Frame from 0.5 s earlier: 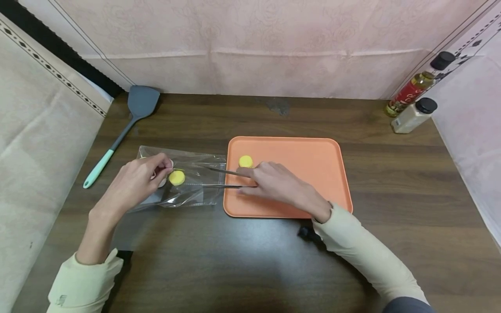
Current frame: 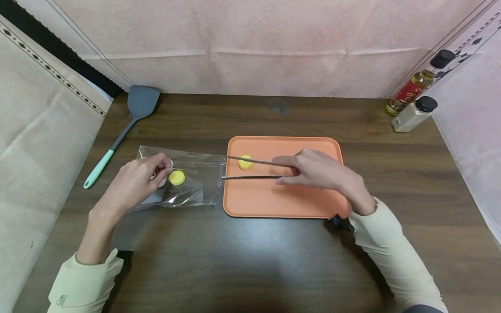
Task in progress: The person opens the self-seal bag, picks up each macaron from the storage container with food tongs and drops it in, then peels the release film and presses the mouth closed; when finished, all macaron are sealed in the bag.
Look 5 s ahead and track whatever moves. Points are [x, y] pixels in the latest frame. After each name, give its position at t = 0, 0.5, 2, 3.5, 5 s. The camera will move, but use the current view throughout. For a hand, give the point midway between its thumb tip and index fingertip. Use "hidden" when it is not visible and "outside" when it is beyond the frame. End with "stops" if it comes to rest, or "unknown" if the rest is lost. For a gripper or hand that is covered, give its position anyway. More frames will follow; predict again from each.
metal food tongs: [268, 170] [284, 163] [256, 177] [212, 171] [381, 194]
yellow macaron: [245, 162] [245, 162] [215, 177] [180, 162] [182, 164]
right hand: [272, 177] [289, 169] [261, 182] [217, 174] [380, 201]

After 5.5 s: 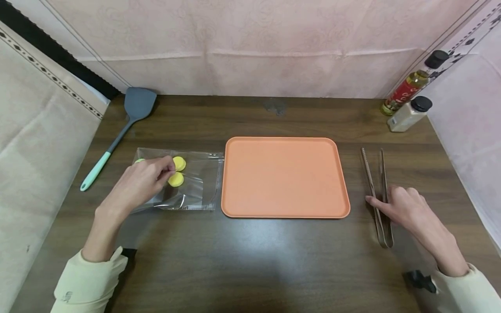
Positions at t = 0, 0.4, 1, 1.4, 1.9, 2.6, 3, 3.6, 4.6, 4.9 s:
clear self-seal plastic bag: [179, 181] [179, 181] [178, 181] [175, 181] [176, 180] [177, 186] [181, 207] [235, 236] [290, 234] [291, 235]
yellow macaron: [176, 179] [176, 179] [176, 179] [176, 179] [176, 179] [178, 189] [188, 208] [243, 236] [295, 245] [299, 243]
yellow macaron: [179, 163] [179, 163] [179, 163] [179, 163] [179, 163] [178, 176] [179, 193] [226, 233] [273, 246] [275, 248]
left hand: [171, 175] [172, 175] [179, 169] [203, 148] [207, 158] [192, 160] [190, 170] [220, 203] [260, 216] [262, 212]
right hand: [378, 205] [377, 202] [359, 189] [216, 236] [186, 209] [192, 216] [214, 228] [283, 232] [352, 226] [354, 227]

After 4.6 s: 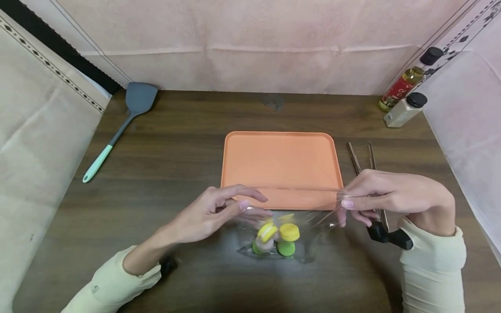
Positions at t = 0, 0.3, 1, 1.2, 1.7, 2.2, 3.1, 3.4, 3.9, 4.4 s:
clear self-seal plastic bag: [285, 223] [286, 223] [270, 218] [265, 220] [265, 218] [266, 219] [267, 218] [267, 218] [268, 215] [263, 219]
yellow macaron: [290, 232] [293, 230] [284, 216] hidden hidden hidden [284, 215] [279, 216] [285, 219] hidden
yellow macaron: [268, 231] [269, 233] [257, 235] [254, 234] [250, 227] [249, 228] [247, 229] stops
left hand: [256, 205] [258, 201] [258, 185] [255, 183] [257, 188] [258, 191] [257, 189] [257, 191] [259, 185] [255, 191]
right hand: [344, 215] [347, 216] [275, 200] [254, 190] [256, 178] [257, 182] [255, 180] [257, 179] [263, 176] [252, 181]

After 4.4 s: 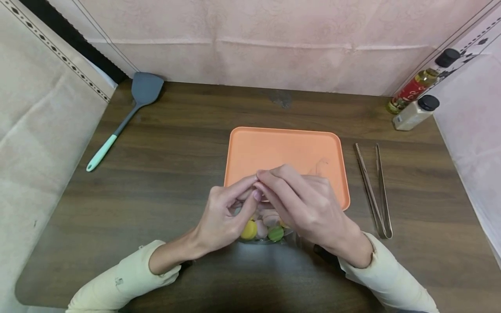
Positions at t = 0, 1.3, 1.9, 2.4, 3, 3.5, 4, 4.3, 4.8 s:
clear self-seal plastic bag: [268, 219] [271, 216] [274, 209] [275, 208] [277, 208] [275, 207] [273, 202] stops
thin translucent release film strip: hidden hidden [304, 159] [331, 154] [387, 137] [394, 140] [419, 162] [372, 178] [350, 172]
left hand: [260, 190] [264, 186] [265, 177] [261, 176] stops
right hand: [259, 180] [269, 168] [314, 144] [363, 130] [443, 105] [458, 104] [433, 115] [367, 147] [352, 152]

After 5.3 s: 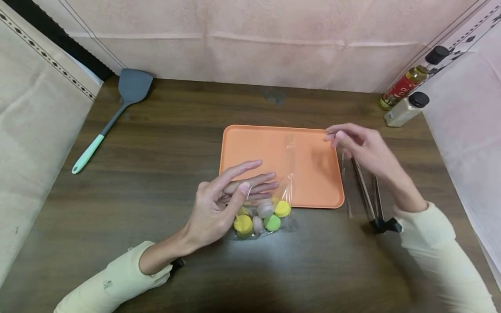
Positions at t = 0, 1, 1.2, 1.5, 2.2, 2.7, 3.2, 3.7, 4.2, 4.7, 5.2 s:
clear self-seal plastic bag: [268, 198] [267, 197] [267, 198] [270, 199] [275, 206] [277, 208] [277, 207] [272, 211] [271, 211] [273, 211] [262, 212]
yellow macaron: [283, 209] [283, 211] [285, 213] [288, 215] [294, 223] [296, 224] [294, 219] [294, 216] [294, 217] [293, 218] [282, 218]
yellow macaron: [243, 224] [241, 218] [242, 217] [245, 212] [251, 211] [253, 211] [251, 212] [251, 213] [251, 215] [249, 217] [238, 222]
left hand: [255, 175] [242, 161] [240, 156] [243, 166] [238, 184] [241, 190] [253, 183] [253, 179] [253, 182] [249, 180] [230, 183]
right hand: [326, 136] [307, 167] [306, 167] [313, 171] [321, 186] [326, 185] [325, 196] [273, 190] [274, 196] [295, 194] [306, 196]

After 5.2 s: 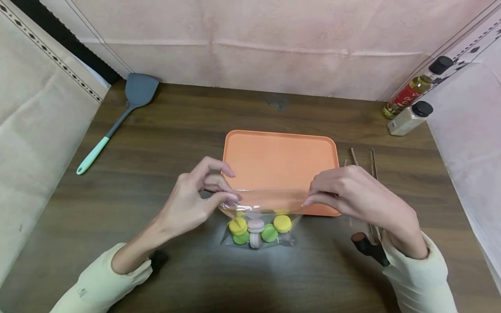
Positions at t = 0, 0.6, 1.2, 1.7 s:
clear self-seal plastic bag: [261, 217] [199, 192] [185, 166] hidden
yellow macaron: [283, 223] [221, 211] [203, 179] [200, 172]
yellow macaron: [238, 226] [176, 208] [161, 179] [163, 173]
left hand: [231, 188] [168, 155] [162, 132] unknown
right hand: [306, 203] [238, 165] [217, 137] unknown

